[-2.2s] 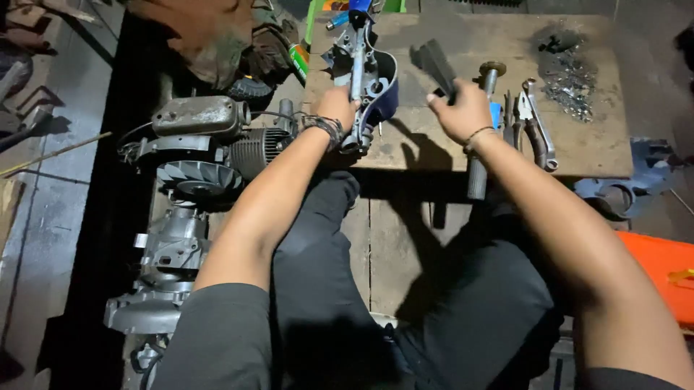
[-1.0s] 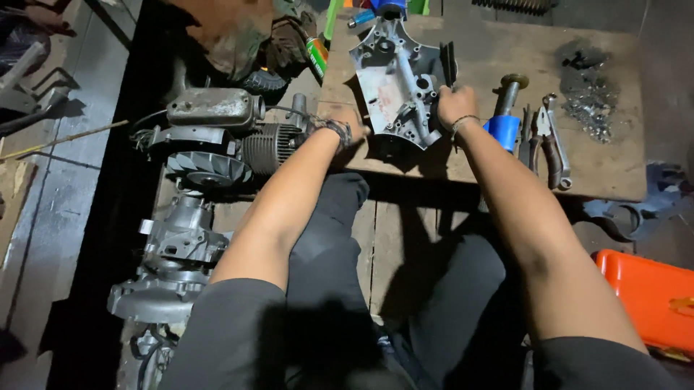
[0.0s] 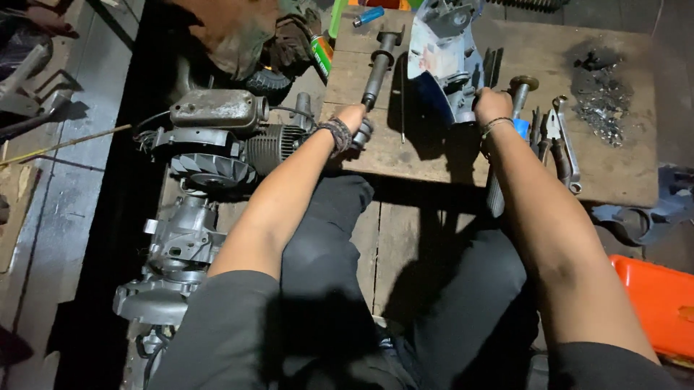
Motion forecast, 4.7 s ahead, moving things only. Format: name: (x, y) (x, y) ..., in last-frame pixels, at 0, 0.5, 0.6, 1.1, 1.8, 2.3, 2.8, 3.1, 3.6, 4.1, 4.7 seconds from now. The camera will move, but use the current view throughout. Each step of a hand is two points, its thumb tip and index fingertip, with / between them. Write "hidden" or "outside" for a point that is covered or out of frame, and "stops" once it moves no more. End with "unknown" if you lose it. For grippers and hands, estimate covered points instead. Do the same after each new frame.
blue and silver metal handlebar housing: (445, 60) (457, 61) (461, 63) (475, 74) (495, 119) stops
dark wire brush: (491, 74) (498, 76) (500, 81) (512, 86) (573, 64) (579, 81) (542, 82) (487, 131) (502, 103) (485, 109) (472, 122)
grey metal shock absorber with forked end: (369, 97) (367, 99) (369, 101) (368, 100) (433, 70) (518, 121) (453, 114) (438, 109) (436, 120) (431, 117) (443, 115)
left hand: (362, 110)/(368, 121) (369, 110)/(360, 124) (370, 110)/(362, 125) (373, 112)/(358, 122) (414, 111)/(407, 107) (497, 164)/(474, 138) (468, 124)/(445, 132) (451, 121)/(433, 128) (442, 135)/(421, 130) (435, 134)/(413, 131) (446, 135)/(427, 132)
right hand: (481, 90)/(480, 101) (485, 95)/(488, 103) (492, 112)/(494, 110) (500, 105)/(510, 114) (554, 87)/(529, 91) (537, 108)/(537, 108) (543, 117)/(546, 116) (512, 156)/(508, 139) (528, 134)/(523, 125) (510, 146)/(506, 127) (490, 157)/(482, 125)

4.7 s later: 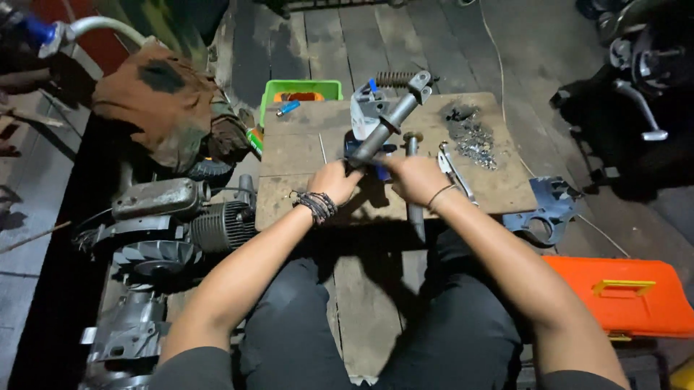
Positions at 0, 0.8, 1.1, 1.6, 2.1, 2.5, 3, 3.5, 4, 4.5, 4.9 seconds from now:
dark wire brush: (377, 161) (423, 125) (384, 148) (394, 130) (370, 161) (375, 153) (382, 145) (382, 150) (404, 121) (415, 118) (429, 109)
grey metal shock absorber with forked end: (356, 160) (348, 149) (349, 153) (349, 155) (351, 154) (349, 154) (348, 157) (347, 155) (344, 151) (341, 156) (331, 153)
left hand: (361, 173)/(348, 177) (355, 154)/(346, 169) (361, 162)/(344, 155) (358, 165)/(344, 157) (351, 168)/(337, 149) (355, 166)/(339, 153) (354, 164)/(335, 151) (356, 165)/(339, 159) (351, 157)/(340, 153) (348, 164)/(334, 156) (341, 162)/(324, 150)
right hand: (397, 184)/(385, 163) (436, 149)/(435, 136) (402, 165)/(402, 157) (413, 161)/(415, 146) (401, 183)/(389, 165) (403, 181)/(400, 164) (406, 165)/(405, 156) (407, 166)/(406, 162) (414, 142)/(417, 144) (428, 138)/(432, 140) (439, 131)/(446, 130)

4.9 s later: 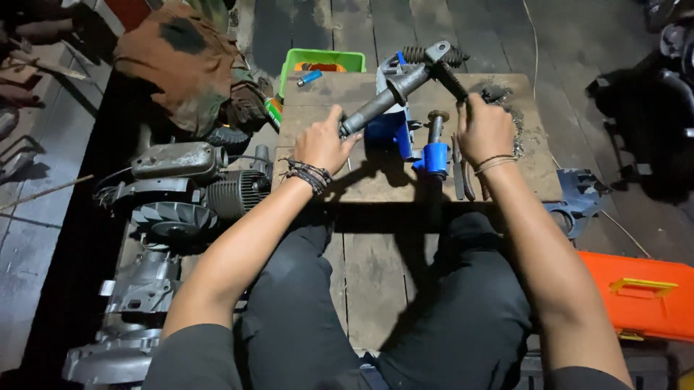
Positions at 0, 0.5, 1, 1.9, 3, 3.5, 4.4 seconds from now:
dark wire brush: (453, 86) (415, 111) (448, 94) (430, 101) (461, 89) (427, 103) (452, 90)
grey metal shock absorber with forked end: (347, 127) (349, 129) (347, 130) (361, 133) (366, 146) (369, 154) (364, 142)
left hand: (357, 137)/(340, 122) (353, 142)/(341, 125) (352, 143)/(339, 125) (361, 138)/(358, 141) (362, 143)/(362, 153) (362, 139)/(366, 163) (374, 148)/(361, 147)
right hand: (462, 110)/(470, 109) (426, 131)/(432, 131) (454, 114)/(461, 117) (443, 124)/(442, 122) (467, 115)/(468, 112) (435, 123)/(436, 128) (465, 114)/(467, 113)

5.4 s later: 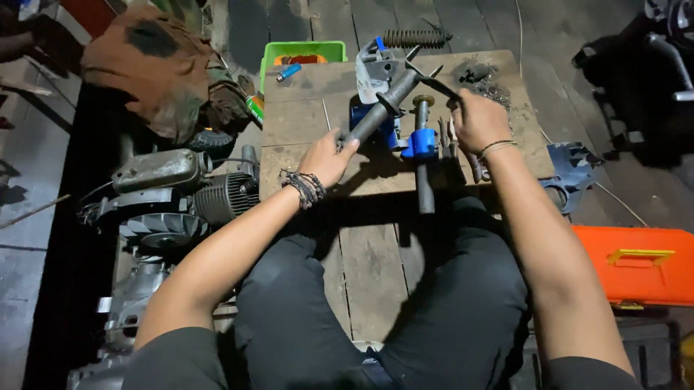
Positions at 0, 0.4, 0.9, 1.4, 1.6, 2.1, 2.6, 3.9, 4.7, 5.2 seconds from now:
dark wire brush: (442, 89) (496, 66) (488, 61) (418, 93) (409, 94) (433, 82) (461, 70) (438, 78) (465, 69) (419, 122)
grey metal shock absorber with forked end: (351, 139) (345, 136) (371, 151) (340, 132) (323, 124) (331, 127) (312, 126) (318, 133) (305, 130) (305, 131)
left hand: (353, 141)/(342, 141) (349, 142)/(334, 130) (375, 162)/(373, 167) (362, 137)/(342, 133) (347, 125)/(327, 127) (350, 124)/(344, 136) (338, 126)/(322, 128) (337, 139)/(316, 137) (311, 138)/(298, 119) (289, 129)/(295, 113)
right hand: (459, 110)/(463, 106) (476, 79)/(467, 101) (437, 103)/(459, 96) (428, 122)/(444, 129) (428, 121)/(440, 130) (443, 111)/(448, 112) (461, 95)/(463, 121) (447, 106)/(458, 109) (462, 93)/(469, 106) (428, 135)/(439, 145)

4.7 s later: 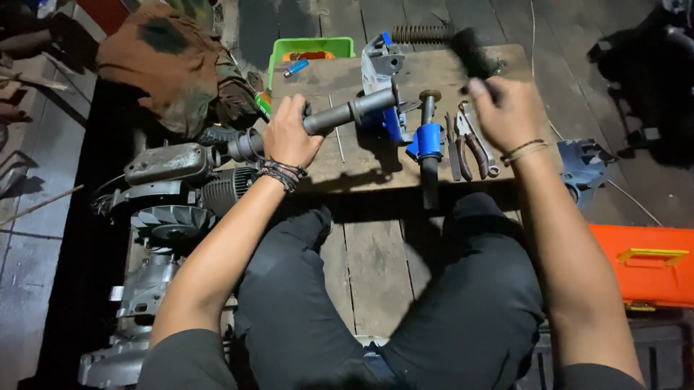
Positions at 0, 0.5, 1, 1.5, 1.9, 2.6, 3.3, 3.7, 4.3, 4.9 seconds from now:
dark wire brush: (475, 63) (427, 118) (446, 91) (425, 117) (409, 105) (417, 71) (433, 71) (426, 87) (417, 90) (424, 79)
grey metal shock absorber with forked end: (312, 125) (312, 126) (312, 127) (321, 131) (317, 129) (327, 124) (344, 131) (350, 137) (351, 145) (343, 145)
left hand: (318, 132)/(305, 114) (296, 123)/(302, 107) (298, 109)/(300, 106) (308, 120)/(310, 117) (317, 139)/(307, 115) (344, 123)/(336, 130) (356, 128)/(352, 130) (352, 127)/(353, 132) (353, 127)/(355, 144) (342, 119)/(356, 140)
right hand: (471, 87)/(478, 101) (436, 130)/(447, 140) (455, 110)/(470, 104) (439, 142)/(450, 139) (420, 124)/(439, 130) (432, 94)/(446, 101) (446, 93)/(451, 93) (444, 104)/(449, 101) (433, 111)/(440, 108) (437, 102)/(442, 109)

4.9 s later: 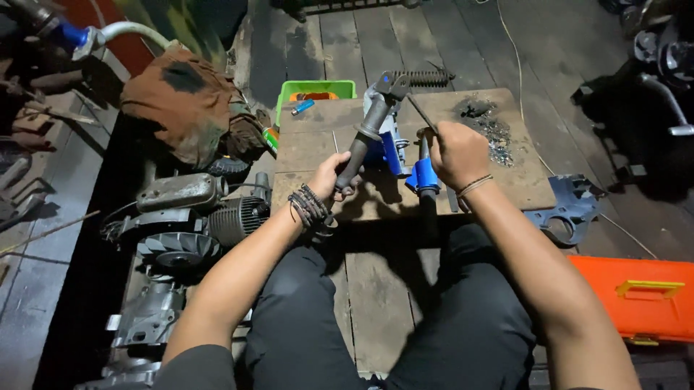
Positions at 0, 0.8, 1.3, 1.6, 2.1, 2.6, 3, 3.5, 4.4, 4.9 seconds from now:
dark wire brush: (423, 115) (416, 124) (402, 147) (409, 132) (391, 158) (408, 132) (403, 153) (411, 142) (419, 141) (472, 108)
grey metal shock absorber with forked end: (347, 173) (348, 167) (346, 172) (351, 173) (358, 177) (358, 183) (356, 183) (361, 177) (359, 176) (356, 173)
left hand: (347, 149)/(358, 169) (353, 159)/(353, 167) (373, 178)/(338, 155) (373, 176)/(353, 160) (370, 185)/(348, 163) (374, 193)/(348, 167) (373, 191)/(352, 171) (378, 184)/(359, 171) (372, 183)/(356, 167) (370, 187)/(363, 160)
right hand: (435, 136)/(441, 141) (430, 150)/(431, 147) (416, 161)/(417, 160) (424, 152)/(426, 149) (410, 173)/(414, 174) (424, 151)/(432, 148) (418, 160)/(420, 161) (426, 161)/(427, 147) (423, 154)/(417, 144) (472, 124)/(473, 111)

